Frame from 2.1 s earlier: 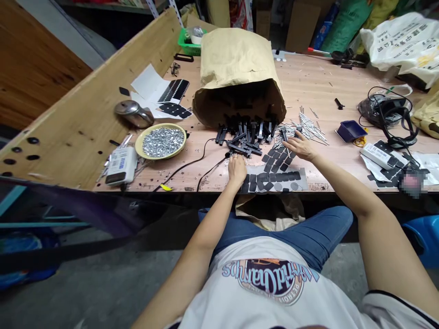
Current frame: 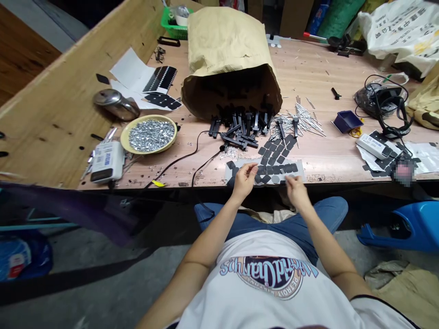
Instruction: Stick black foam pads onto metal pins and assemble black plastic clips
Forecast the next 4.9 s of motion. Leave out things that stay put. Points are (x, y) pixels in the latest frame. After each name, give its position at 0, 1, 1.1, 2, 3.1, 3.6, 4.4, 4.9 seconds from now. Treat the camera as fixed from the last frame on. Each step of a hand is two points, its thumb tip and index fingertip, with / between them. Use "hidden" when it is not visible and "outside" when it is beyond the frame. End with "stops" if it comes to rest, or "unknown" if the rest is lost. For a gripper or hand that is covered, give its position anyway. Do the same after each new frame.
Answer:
thin metal pin: (286, 180) (258, 198) (257, 201) (275, 141) (262, 166) (264, 171) stops
left hand: (258, 167)/(258, 165) (245, 160)/(248, 162) (243, 159)/(245, 161) (241, 153)/(244, 154) (260, 165)/(252, 154) (263, 170)/(256, 155) stops
right hand: (287, 182)/(283, 177) (266, 202)/(259, 199) (265, 202)/(259, 199) (280, 144)/(271, 143) (261, 169)/(265, 176) (260, 172)/(265, 179) stops

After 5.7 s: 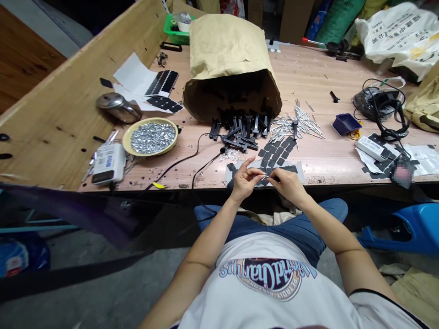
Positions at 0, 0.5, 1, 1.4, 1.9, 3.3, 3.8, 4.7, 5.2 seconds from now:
thin metal pin: (266, 176) (266, 178) (267, 177) (289, 182) (272, 184) hidden hidden (268, 166) (287, 140)
left hand: (263, 176)/(256, 156) (263, 177)/(256, 156) (263, 174)/(259, 159) (270, 178)/(263, 159) (251, 164)/(245, 154) (273, 191)/(272, 194) (239, 157)/(241, 158) (245, 152)/(247, 153) (317, 177)/(350, 190)
right hand: (265, 178)/(269, 181) (265, 180)/(268, 183) (268, 184)/(263, 178) (288, 185)/(283, 180) (279, 185)/(275, 181) (296, 150)/(286, 147) (292, 138)/(288, 144) (267, 164)/(266, 166) unknown

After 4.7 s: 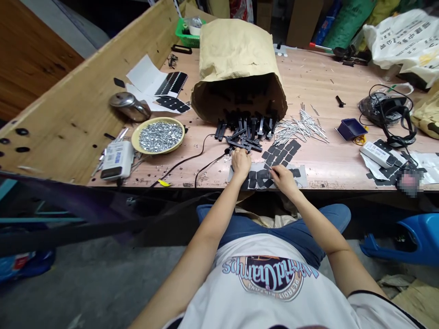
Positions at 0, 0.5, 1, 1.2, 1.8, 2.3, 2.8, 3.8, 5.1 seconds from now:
thin metal pin: (271, 169) (291, 144) (328, 98) (296, 152) (283, 164) (280, 169) (265, 169) (268, 174) (269, 176)
left hand: (249, 154)/(251, 155) (321, 182)/(354, 197) (302, 182)/(303, 189) (255, 155)/(260, 155) (242, 153)/(247, 152) (253, 150)/(255, 150) (261, 162)/(256, 162) (266, 171)/(258, 165) (267, 175)/(262, 160)

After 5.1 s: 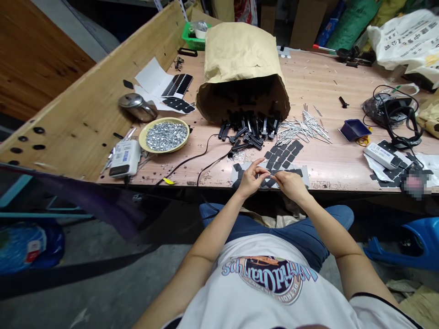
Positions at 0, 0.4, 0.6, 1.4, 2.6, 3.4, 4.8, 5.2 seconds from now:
white power bank: (125, 158) (125, 158) (125, 158) (125, 158) (125, 158) (125, 158) (112, 152) (94, 142)
thin metal pin: (271, 175) (271, 179) (271, 181) (272, 179) (297, 182) (306, 175) (304, 167) (306, 168)
left hand: (269, 174)/(265, 160) (268, 178)/(270, 163) (269, 180)/(272, 164) (272, 182)/(270, 165) (259, 166)/(259, 167) (254, 166)/(254, 168) (143, 160)/(87, 161) (142, 158)/(87, 165)
right hand: (271, 177)/(275, 183) (271, 180)/(275, 185) (272, 183)/(274, 186) (273, 180)/(273, 187) (291, 187)/(288, 182) (303, 183)/(303, 175) (302, 175)/(304, 171) (303, 175)/(306, 170)

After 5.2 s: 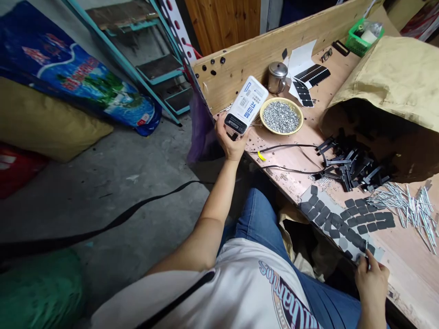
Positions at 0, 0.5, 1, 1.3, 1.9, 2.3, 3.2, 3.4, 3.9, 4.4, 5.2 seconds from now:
white power bank: (246, 104) (263, 89) (266, 88) (263, 91) (333, 135) (397, 209) (374, 189) (359, 170) (239, 103) (243, 119) (243, 119)
thin metal pin: (366, 249) (366, 247) (365, 247) (365, 246) (382, 242) (381, 239) (381, 241) (381, 242) (380, 245) hidden hidden
left hand: (249, 128)/(219, 110) (257, 127)/(228, 108) (261, 126)/(232, 103) (264, 127)/(237, 101) (295, 159)/(288, 118) (323, 202)/(352, 173) (320, 190)/(337, 155) (313, 178)/(322, 139) (246, 114)/(217, 93) (247, 123)/(233, 100) (319, 198)/(319, 187)
right hand: (360, 254)/(363, 249) (361, 254)/(363, 248) (360, 253)/(361, 247) (359, 253)/(362, 247) (373, 249)/(376, 240) (374, 248)/(374, 238) (375, 251)/(375, 241) (375, 251)/(376, 241) (375, 255)/(375, 245) (366, 262)/(364, 250) (297, 256)/(297, 239)

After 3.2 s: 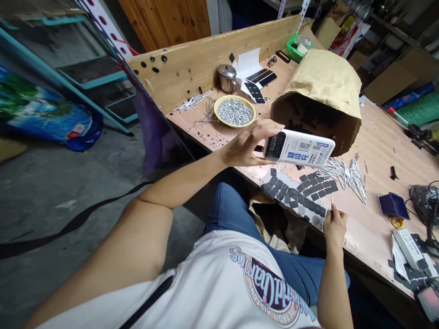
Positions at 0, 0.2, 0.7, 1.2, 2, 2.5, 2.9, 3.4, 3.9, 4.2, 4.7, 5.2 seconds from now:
white power bank: (299, 148) (289, 137) (189, 97) (198, 113) stops
bunch of black plastic clips: (296, 151) (296, 151) (296, 151) (296, 151) (296, 151) (296, 151) (296, 151) (293, 155) (296, 164) (305, 180) (294, 166) (294, 166)
left hand: (271, 163)/(276, 130) (265, 154)/(263, 119) (201, 109)/(164, 88) (204, 118)/(183, 95) (281, 179)/(281, 170) (277, 170)/(279, 166) (282, 158)/(285, 157) (285, 156)/(288, 152) (283, 161)/(291, 160) (293, 180)/(303, 179) (297, 169)/(293, 167) (297, 175)/(293, 172)
right hand: (328, 211)/(329, 204) (328, 211)/(330, 204) (329, 214)/(330, 208) (324, 221)/(323, 214) (270, 234)/(269, 220) (295, 176)/(292, 174) (294, 172)/(294, 169) (301, 169)/(295, 167) (302, 167)/(302, 170) (307, 171)/(305, 176) (300, 174)/(295, 170) (316, 169)/(316, 166)

